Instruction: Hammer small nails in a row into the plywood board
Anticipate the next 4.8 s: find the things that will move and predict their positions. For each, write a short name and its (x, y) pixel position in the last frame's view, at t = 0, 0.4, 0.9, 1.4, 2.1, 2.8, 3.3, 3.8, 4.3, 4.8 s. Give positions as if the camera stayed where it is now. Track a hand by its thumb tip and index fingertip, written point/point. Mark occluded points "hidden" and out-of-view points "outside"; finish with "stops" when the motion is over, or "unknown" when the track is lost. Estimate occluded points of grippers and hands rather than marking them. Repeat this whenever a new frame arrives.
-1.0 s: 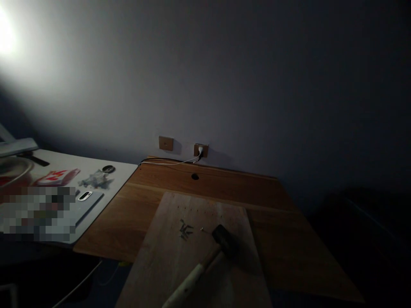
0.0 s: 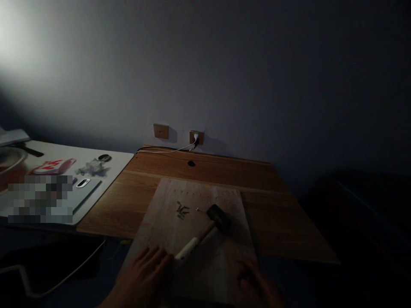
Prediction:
black-headed mallet with pale handle: (199, 239) (211, 238) (246, 232) (242, 235) (241, 235) (241, 235) (243, 236) (243, 232) (244, 228) (241, 229)
small nail: (200, 210) (200, 210) hidden hidden hidden (217, 195) (221, 195) (224, 196) stops
left hand: (163, 275)/(173, 260) (200, 274)/(204, 260) (195, 211)/(198, 206) (198, 205)/(200, 207) (209, 220)/(215, 219) (216, 198)/(219, 196) (220, 200)/(225, 201) (222, 201)/(227, 198) (222, 201)/(229, 195) (222, 201)/(229, 195)

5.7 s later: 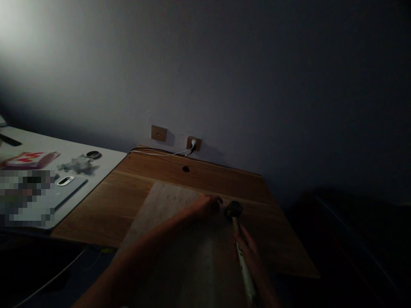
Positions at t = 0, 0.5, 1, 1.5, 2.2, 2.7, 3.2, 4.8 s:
right hand: (234, 230)/(234, 224) (232, 225)/(231, 227) (227, 224)/(227, 228) (227, 224)/(225, 223) (229, 223)/(228, 223) (228, 224)/(227, 226) (228, 224)/(227, 223) (229, 230)/(230, 234)

